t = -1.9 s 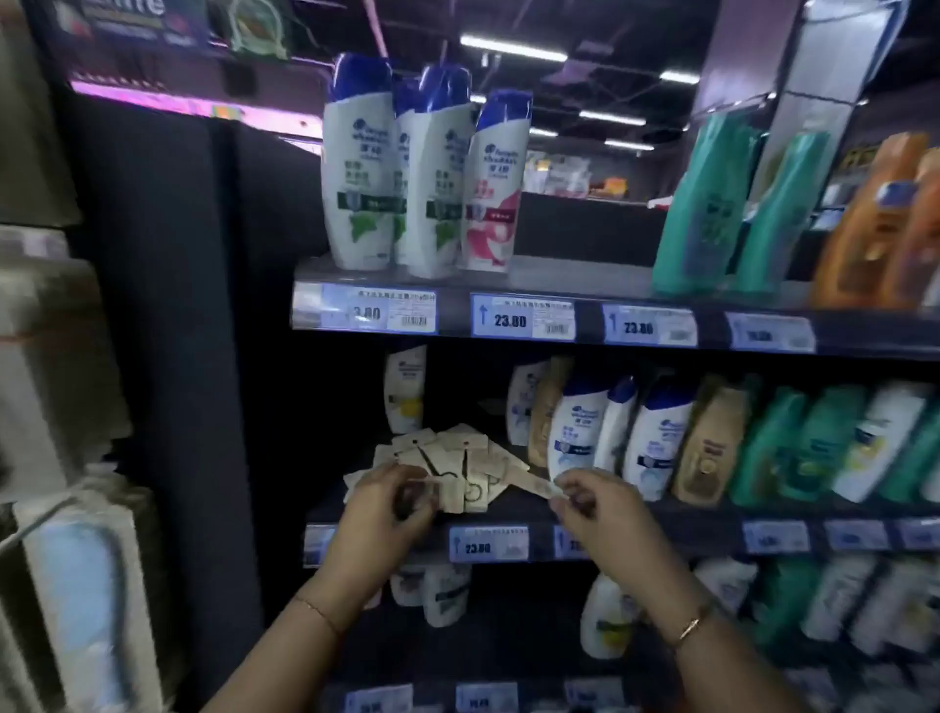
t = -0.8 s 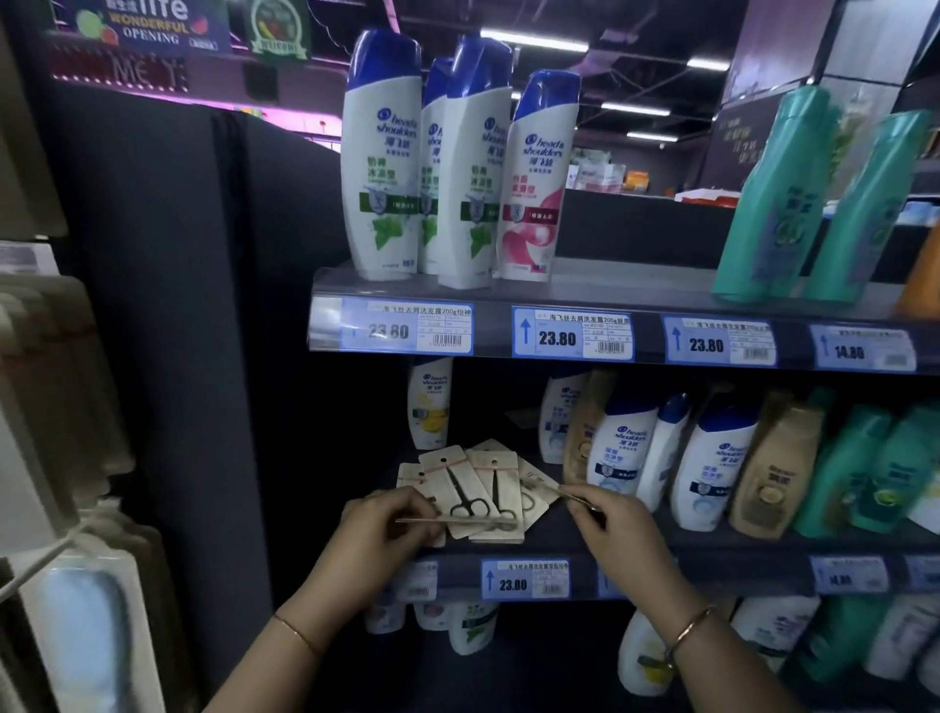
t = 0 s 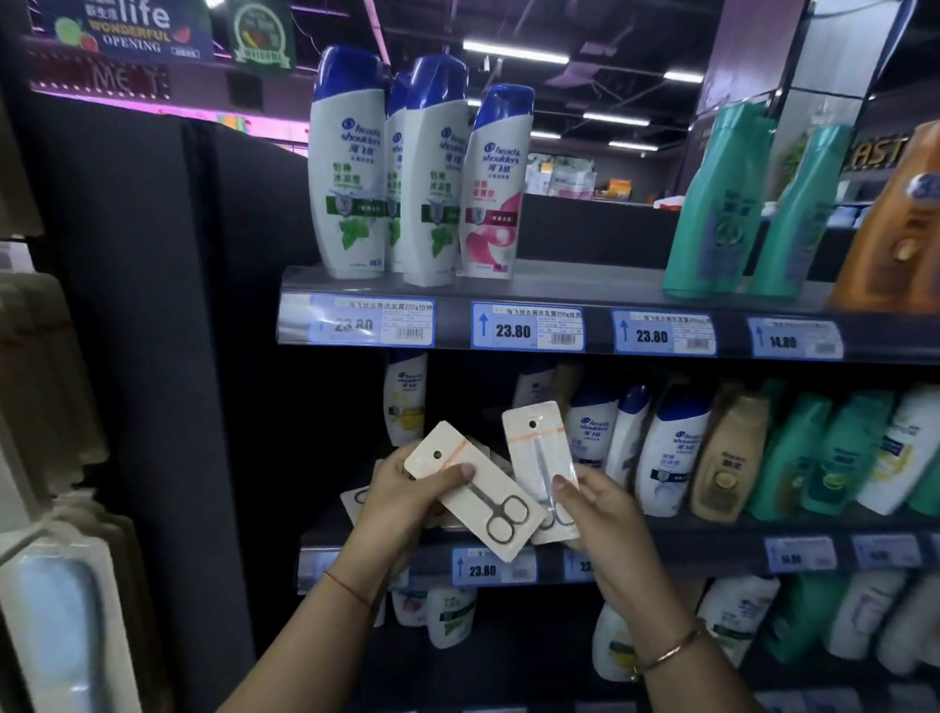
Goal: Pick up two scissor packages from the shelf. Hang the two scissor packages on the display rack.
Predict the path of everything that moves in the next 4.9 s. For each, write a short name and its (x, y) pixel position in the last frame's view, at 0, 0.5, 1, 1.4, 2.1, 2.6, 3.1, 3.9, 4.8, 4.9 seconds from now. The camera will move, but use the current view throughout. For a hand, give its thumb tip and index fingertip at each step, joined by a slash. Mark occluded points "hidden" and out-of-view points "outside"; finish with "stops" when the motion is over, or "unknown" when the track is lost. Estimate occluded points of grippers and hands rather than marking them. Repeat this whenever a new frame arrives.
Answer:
carded scissor package: (473, 490) (512, 522) (428, 551) (186, 626) outside outside outside outside outside outside
carded scissor package: (540, 470) (561, 509) (505, 547) (374, 587) outside outside outside outside outside outside
left hand: (469, 471)/(461, 458) (511, 501)/(505, 483) (434, 593)/(431, 573) (200, 666)/(210, 635) outside outside outside outside outside outside
right hand: (556, 481)/(543, 465) (554, 538)/(553, 515) (502, 574)/(496, 546) (367, 625)/(364, 594) outside outside outside outside outside outside

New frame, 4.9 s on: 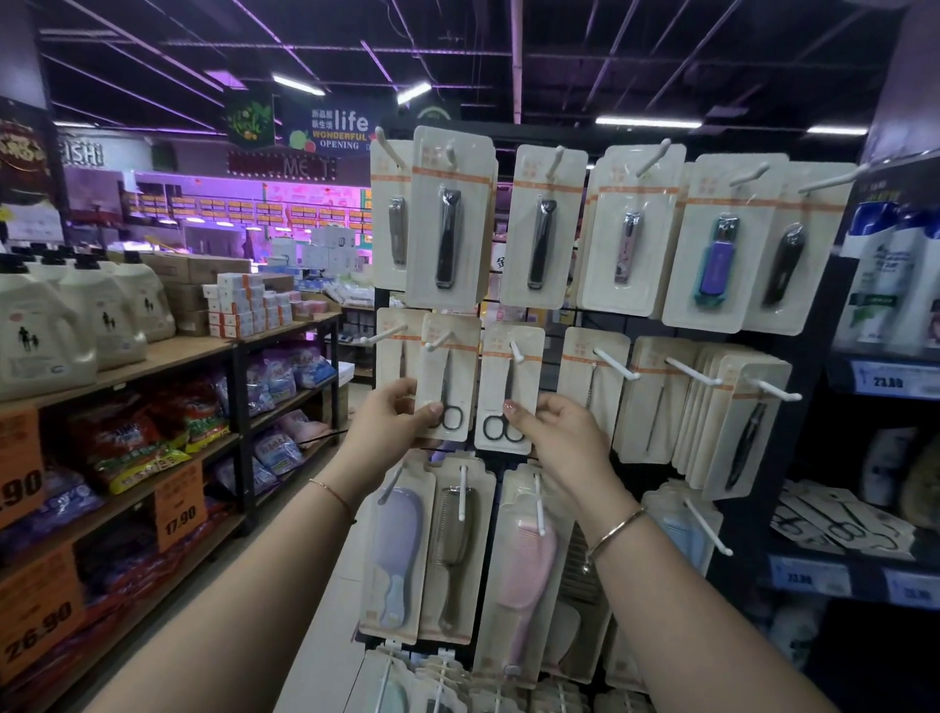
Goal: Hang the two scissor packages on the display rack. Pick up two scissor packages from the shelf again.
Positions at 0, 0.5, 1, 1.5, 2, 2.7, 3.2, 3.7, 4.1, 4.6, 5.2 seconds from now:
carded scissor package: (825, 516) (825, 516) (825, 516) (825, 516) (825, 516) (823, 514) (834, 516) (836, 521) (849, 510) (874, 490) (918, 515)
carded scissor package: (858, 522) (858, 522) (858, 522) (858, 522) (858, 522) (860, 521) (858, 528) (870, 522) (869, 522) (905, 503) outside
left hand: (439, 405)/(436, 397) (444, 406)/(435, 404) (538, 474)/(529, 464) (933, 607)/(905, 599) (875, 534)/(857, 535) (857, 526)/(799, 505) (859, 528)/(804, 496) (854, 528)/(809, 502) (863, 527)/(834, 494) (878, 517)/(871, 505) (905, 549)/(918, 530)
right hand: (507, 402)/(524, 412) (512, 399)/(525, 401) (651, 507)/(645, 498) outside outside (876, 533)/(901, 545) (866, 537)/(858, 518) (869, 536)/(877, 525) (870, 536)/(858, 517) (897, 525)/(890, 511) outside

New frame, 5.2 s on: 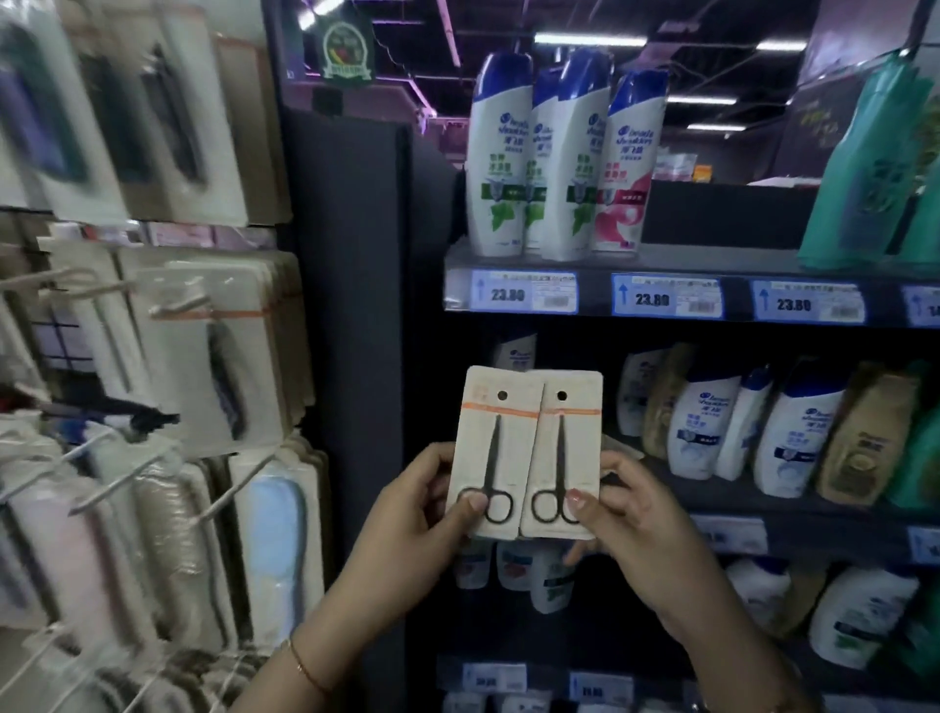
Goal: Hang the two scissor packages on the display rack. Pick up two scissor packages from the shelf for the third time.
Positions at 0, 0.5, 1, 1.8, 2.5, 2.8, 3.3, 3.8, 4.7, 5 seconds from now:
carded scissor package: (493, 453) outside outside outside outside outside stops
carded scissor package: (564, 454) (103, 475) outside outside outside outside outside outside stops
left hand: (481, 493)/(488, 471) outside outside outside outside outside outside outside (533, 520)/(523, 507) (551, 483)/(541, 472)
right hand: (565, 490)/(564, 459) (81, 557)/(103, 505) outside outside outside/(2, 369) outside/(4, 378) outside/(51, 345) (35, 438)/(76, 417) (628, 531)/(640, 527) (632, 488)/(636, 487)

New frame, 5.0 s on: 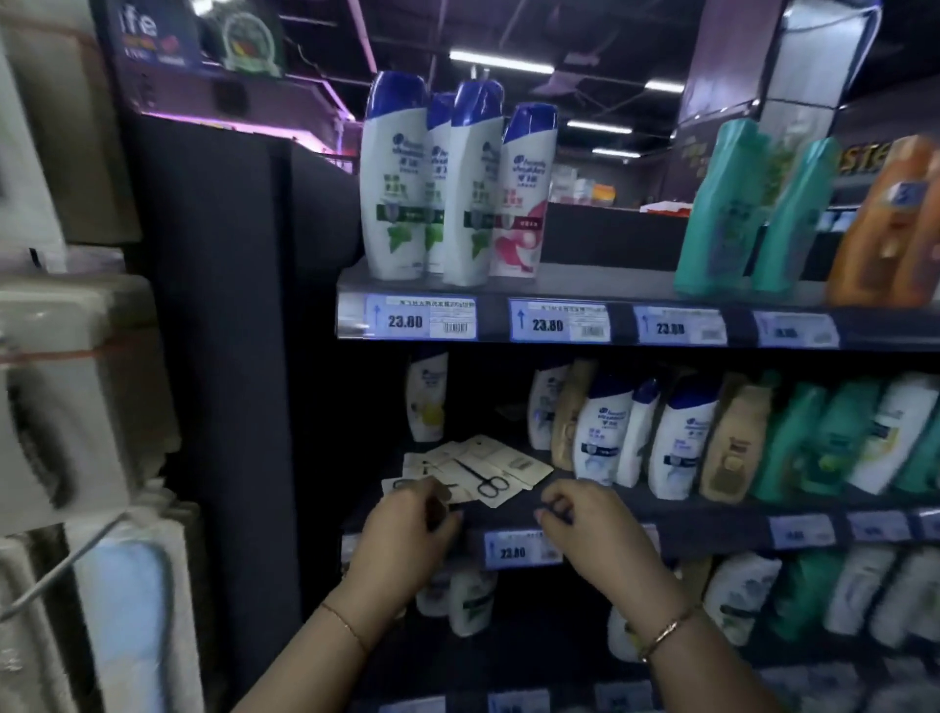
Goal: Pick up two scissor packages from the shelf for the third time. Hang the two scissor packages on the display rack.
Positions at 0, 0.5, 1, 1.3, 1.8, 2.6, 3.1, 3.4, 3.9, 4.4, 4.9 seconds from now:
carded scissor package: (477, 478) (477, 476) (483, 478) (485, 478) (488, 477) (491, 454) (483, 439) (413, 500) outside outside outside
carded scissor package: (510, 462) (499, 454) (503, 460) (502, 458) (511, 449) (531, 463) (533, 442) (475, 495) outside outside outside
left hand: (459, 510)/(450, 499) (479, 471)/(458, 471) (494, 476)/(462, 458) (508, 485)/(468, 473) (510, 482)/(466, 481) (492, 482)/(474, 474) (478, 469)/(485, 452) (407, 539)/(415, 509) outside outside outside
right hand: (537, 508)/(542, 506) (510, 469)/(516, 451) (511, 473)/(510, 464) (513, 473)/(512, 474) (530, 459)/(532, 480) (527, 476)/(521, 461) (522, 480)/(522, 447) (467, 531)/(465, 492) outside outside outside

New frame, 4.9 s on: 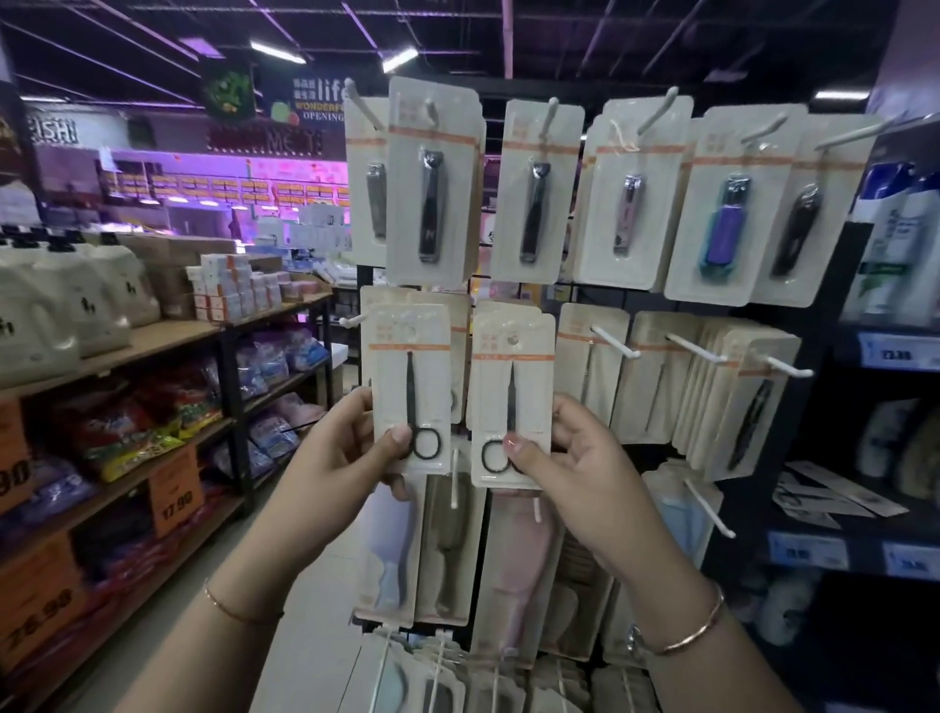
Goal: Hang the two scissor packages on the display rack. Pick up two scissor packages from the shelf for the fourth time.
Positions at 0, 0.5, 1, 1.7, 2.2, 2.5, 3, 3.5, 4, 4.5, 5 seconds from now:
carded scissor package: (411, 388) (420, 378) (430, 364) (427, 368) (432, 362) (432, 362) hidden hidden hidden hidden hidden
carded scissor package: (513, 400) (510, 388) (505, 372) stops
carded scissor package: (820, 501) (820, 501) (820, 501) (820, 501) (820, 501) (820, 501) (820, 501) (845, 499) (801, 503) (803, 500) (812, 496)
left hand: (406, 425)/(418, 403) (417, 410)/(424, 396) (425, 398)/(424, 388) (422, 399)/(412, 391) (444, 460)/(429, 451) (639, 543)/(622, 526) outside/(914, 587) (837, 500)/(822, 488) (809, 505)/(766, 479) (818, 508)/(769, 478) (821, 514)/(795, 483)
right hand: (507, 437)/(505, 409) (504, 421)/(504, 398) (497, 406)/(500, 404) (503, 409)/(514, 405) (580, 469)/(577, 456) (738, 552)/(742, 541) outside (919, 509)/(913, 502) (866, 499)/(873, 495) (894, 489)/(885, 497) (901, 487)/(891, 498)

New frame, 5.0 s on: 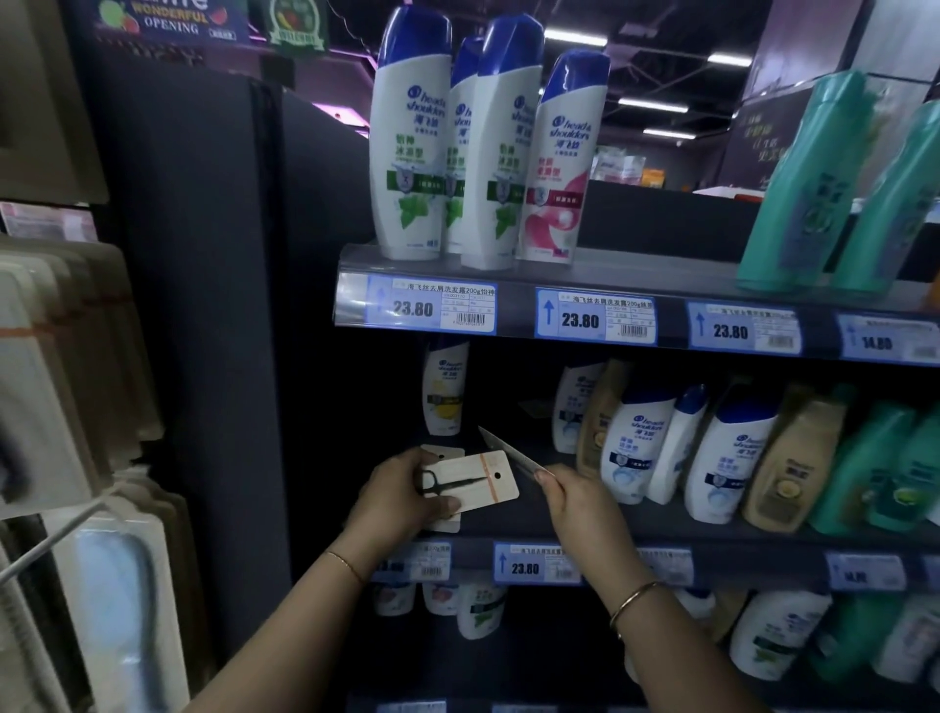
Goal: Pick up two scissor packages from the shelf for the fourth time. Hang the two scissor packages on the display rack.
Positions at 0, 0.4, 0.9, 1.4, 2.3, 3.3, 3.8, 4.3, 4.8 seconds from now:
carded scissor package: (467, 482) (460, 473) (459, 442) (339, 509) outside outside outside outside outside
carded scissor package: (514, 454) (524, 454) (549, 436) (470, 496) outside outside outside outside outside
left hand: (456, 506)/(442, 469) (448, 486)/(430, 474) (462, 468)/(436, 459) (357, 555)/(323, 559) outside outside outside outside outside
right hand: (543, 470)/(542, 482) (548, 474)/(543, 484) (551, 473)/(552, 470) (454, 571)/(462, 529) outside outside outside outside outside

